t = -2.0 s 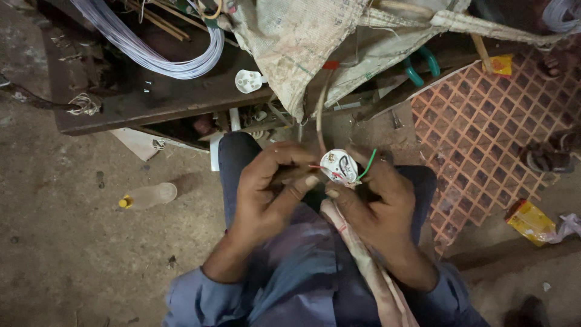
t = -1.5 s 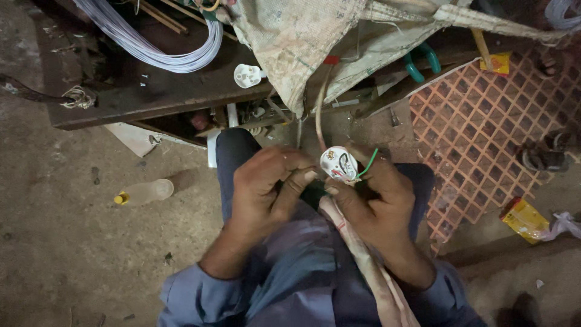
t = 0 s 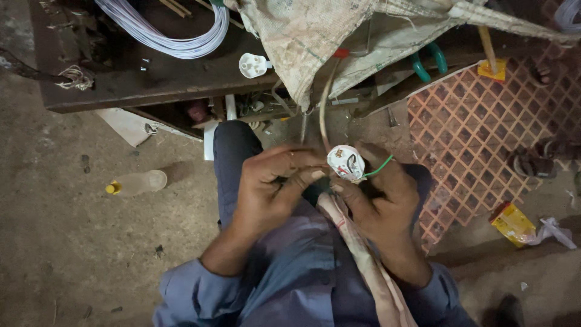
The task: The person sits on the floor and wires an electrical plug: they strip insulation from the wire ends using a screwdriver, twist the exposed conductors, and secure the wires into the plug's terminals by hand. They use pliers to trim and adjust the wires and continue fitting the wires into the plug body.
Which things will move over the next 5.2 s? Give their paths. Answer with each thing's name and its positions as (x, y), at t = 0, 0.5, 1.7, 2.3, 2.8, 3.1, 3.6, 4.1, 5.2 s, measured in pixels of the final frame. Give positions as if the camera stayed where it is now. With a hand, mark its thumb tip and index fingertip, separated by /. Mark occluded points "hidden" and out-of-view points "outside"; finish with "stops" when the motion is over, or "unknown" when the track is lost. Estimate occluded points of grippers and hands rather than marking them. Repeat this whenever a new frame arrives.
white plug body with brass terminals: (346, 163) (354, 158) (334, 162) (346, 160) (344, 160) (343, 159) (339, 160) stops
beige power cord with coloured wire ends: (361, 180) (369, 174) (342, 181) (350, 183) (348, 182) (348, 181) (344, 181) stops
left hand: (318, 173)/(323, 163) (305, 163)/(309, 155) (318, 165)/(313, 153) (318, 163)/(324, 152) (315, 153)/(337, 155) (317, 158)/(333, 155) (321, 172)/(331, 160) (321, 175)/(330, 162) (325, 169)/(330, 164)
right hand: (340, 181)/(360, 146) (346, 176)/(365, 142) (329, 187)/(349, 151) (332, 185)/(363, 153) (331, 182)/(337, 166) (328, 180)/(337, 165) (330, 183)/(354, 148) stops

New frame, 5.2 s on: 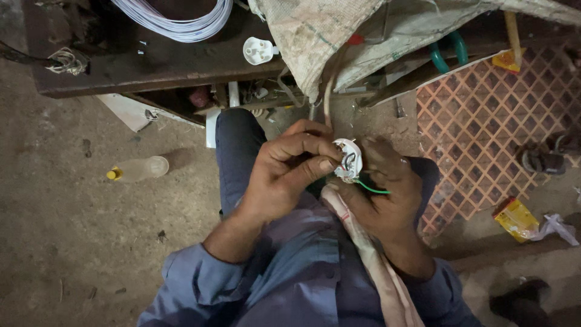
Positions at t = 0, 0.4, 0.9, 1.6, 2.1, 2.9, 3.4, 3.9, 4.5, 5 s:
white plug body with brass terminals: (348, 159) (351, 161) (348, 153) (333, 144) (331, 135) (301, 114) (292, 114) (289, 115) (298, 118) (299, 121)
beige power cord with coloured wire ends: (350, 181) (356, 182) (360, 172) (345, 163) (346, 149) (320, 126) (324, 129) (319, 128) (328, 132) (333, 134)
left hand: (331, 166)/(337, 160) (333, 168)/(334, 165) (325, 173)/(331, 148) (321, 160)/(318, 151) (321, 150)/(320, 143) (290, 132)/(284, 124) (280, 130)/(274, 122) (280, 137)/(273, 111) (281, 143)/(279, 114) (291, 146)/(286, 112)
right hand: (334, 181)/(363, 141) (339, 179)/(350, 159) (344, 179)/(364, 151) (336, 171)/(349, 154) (348, 153)/(348, 142) (311, 132)/(327, 128) (306, 139)/(331, 121) (330, 139)/(336, 123) (335, 137)/(352, 123) (340, 139)/(356, 128)

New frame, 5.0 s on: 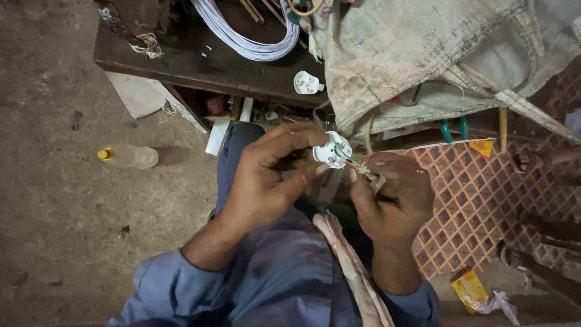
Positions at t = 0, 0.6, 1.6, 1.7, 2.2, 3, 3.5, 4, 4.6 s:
white plug body with brass terminals: (332, 150) (334, 151) (334, 156) (334, 156) (335, 158) (335, 155) (339, 159) (340, 166) (340, 168)
beige power cord with coloured wire ends: (360, 169) (358, 167) (357, 177) (356, 178) (354, 178) (359, 171) (359, 173) (356, 179) (353, 180)
left hand: (321, 169)/(327, 140) (319, 170)/(330, 145) (316, 175)/(331, 149) (313, 177)/(330, 149) (312, 173)/(332, 147) (322, 174)/(324, 138) (319, 181)/(329, 146) (322, 184)/(334, 149) (319, 181)/(336, 155)
right hand: (361, 175)/(380, 168) (359, 173)/(383, 155) (354, 182)/(377, 169) (354, 183)/(377, 170) (356, 185)/(378, 158) (360, 177)/(373, 168) (361, 182)/(388, 167) (357, 186)/(379, 172) (351, 189)/(372, 181)

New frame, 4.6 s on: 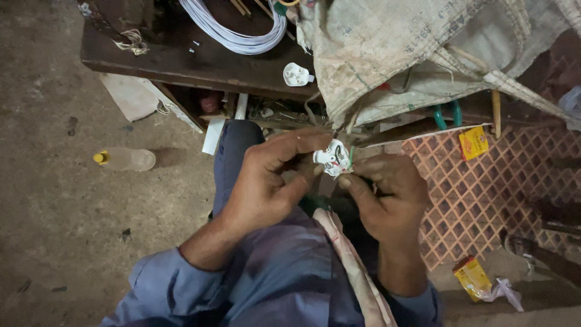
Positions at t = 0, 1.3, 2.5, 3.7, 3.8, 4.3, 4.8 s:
white plug body with brass terminals: (333, 158) (334, 153) (322, 156) (326, 147) stops
beige power cord with coloured wire ends: (348, 170) (346, 171) (329, 176) (342, 165) (344, 164) (333, 169) (329, 166)
left hand: (312, 171)/(327, 144) (313, 163)/(320, 150) (309, 162)/(301, 161) (317, 172)/(308, 153) (319, 170)/(311, 150) stops
right hand: (345, 178)/(366, 169) (344, 174)/(352, 161) (332, 184)/(348, 160) (334, 167)/(342, 161) (335, 166)/(342, 161) (325, 170)/(332, 162) (330, 169)/(331, 160)

